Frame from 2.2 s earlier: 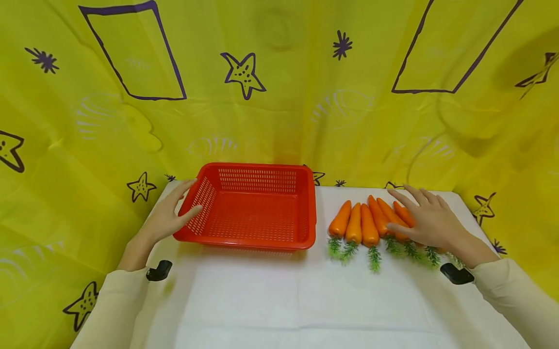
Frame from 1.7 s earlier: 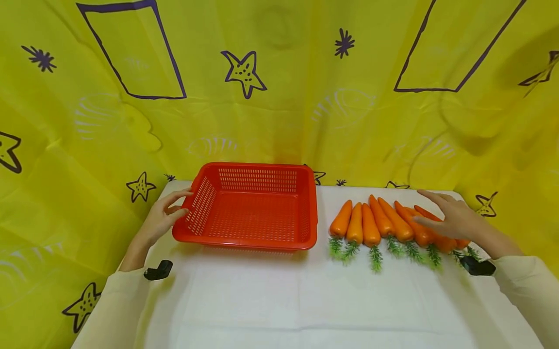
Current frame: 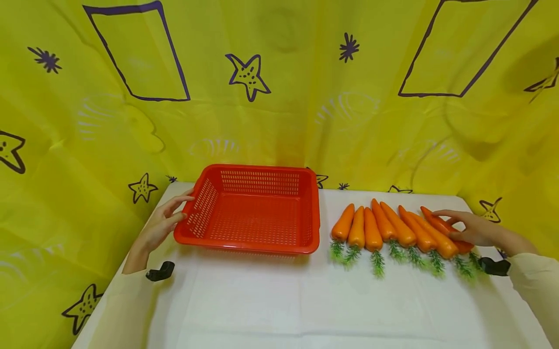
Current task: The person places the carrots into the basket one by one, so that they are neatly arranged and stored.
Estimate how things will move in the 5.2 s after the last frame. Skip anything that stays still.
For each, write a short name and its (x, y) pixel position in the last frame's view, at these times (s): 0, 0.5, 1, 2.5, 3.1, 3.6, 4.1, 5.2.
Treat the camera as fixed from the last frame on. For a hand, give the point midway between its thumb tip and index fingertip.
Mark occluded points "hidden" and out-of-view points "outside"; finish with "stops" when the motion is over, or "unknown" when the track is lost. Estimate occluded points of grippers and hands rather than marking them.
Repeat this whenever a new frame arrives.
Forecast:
orange carrot with green leaves: (447, 231) (455, 212) (447, 198) (331, 183) (275, 188) (233, 201) (226, 208) (220, 211)
right hand: (442, 227) (448, 208) (443, 190) (329, 176) (271, 180) (230, 195) (224, 203) (221, 205)

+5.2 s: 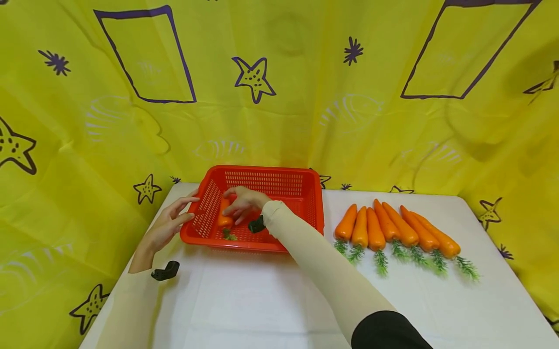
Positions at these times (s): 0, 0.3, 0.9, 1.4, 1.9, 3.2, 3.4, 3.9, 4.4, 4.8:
orange carrot with green leaves: (439, 238) (439, 238) (439, 238) (439, 238) (439, 238) (439, 238) (439, 238) (438, 234) (445, 232) (455, 219)
right hand: (226, 206) (235, 201) (274, 192) (336, 191) (403, 195) (434, 228) (433, 227) (434, 227) (440, 223) (448, 210)

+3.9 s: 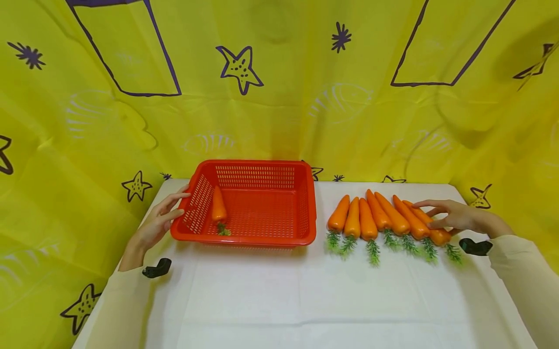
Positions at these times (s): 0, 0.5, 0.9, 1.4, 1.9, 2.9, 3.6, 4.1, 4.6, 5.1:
orange carrot with green leaves: (428, 224) (434, 222) (443, 208) (439, 197) (404, 181) (289, 177) (245, 200) (232, 208) (226, 209) (224, 208)
right hand: (426, 217) (431, 213) (440, 199) (437, 186) (403, 170) (287, 167) (243, 192) (229, 200) (225, 204) (224, 202)

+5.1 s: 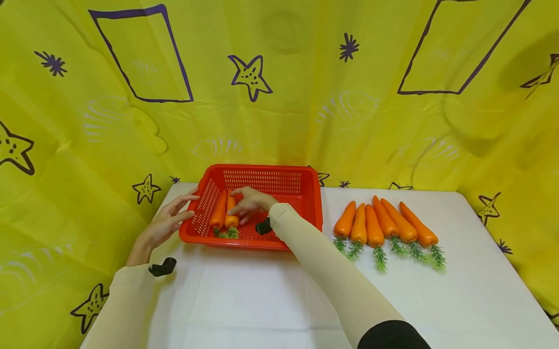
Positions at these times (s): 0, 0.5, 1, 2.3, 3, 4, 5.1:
right hand: (232, 205) (233, 205) (237, 205) (240, 203) (296, 189) (412, 195) (419, 221)

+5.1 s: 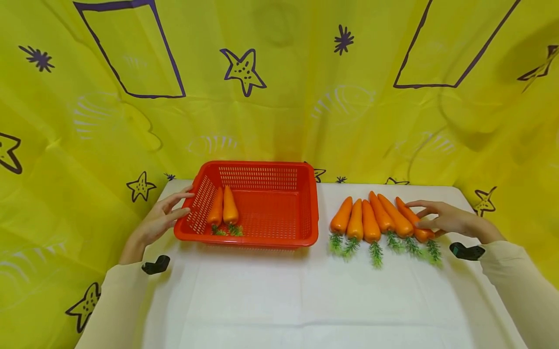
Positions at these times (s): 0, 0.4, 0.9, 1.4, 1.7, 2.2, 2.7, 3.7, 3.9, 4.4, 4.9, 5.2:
orange carrot with green leaves: (414, 220) (414, 220) (415, 220) (419, 213) (421, 201) (416, 191) (384, 180) (279, 184) (264, 191) (250, 203) (242, 208) (241, 209)
right hand: (416, 217) (414, 217) (413, 217) (418, 209) (421, 196) (418, 186) (384, 176) (275, 179) (261, 185) (247, 198) (238, 203) (238, 205)

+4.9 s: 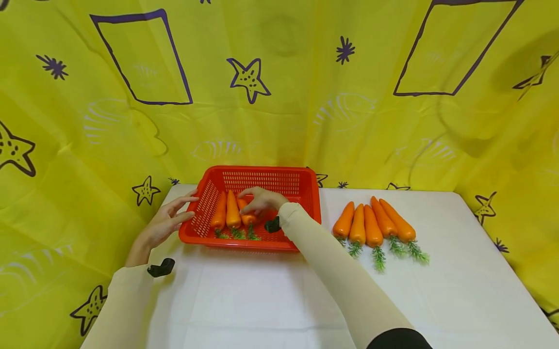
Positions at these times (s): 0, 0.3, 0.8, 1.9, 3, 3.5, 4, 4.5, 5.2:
right hand: (242, 207) (241, 208) (241, 208) (289, 198) (402, 216) (406, 211) (404, 217) (399, 218) (400, 219)

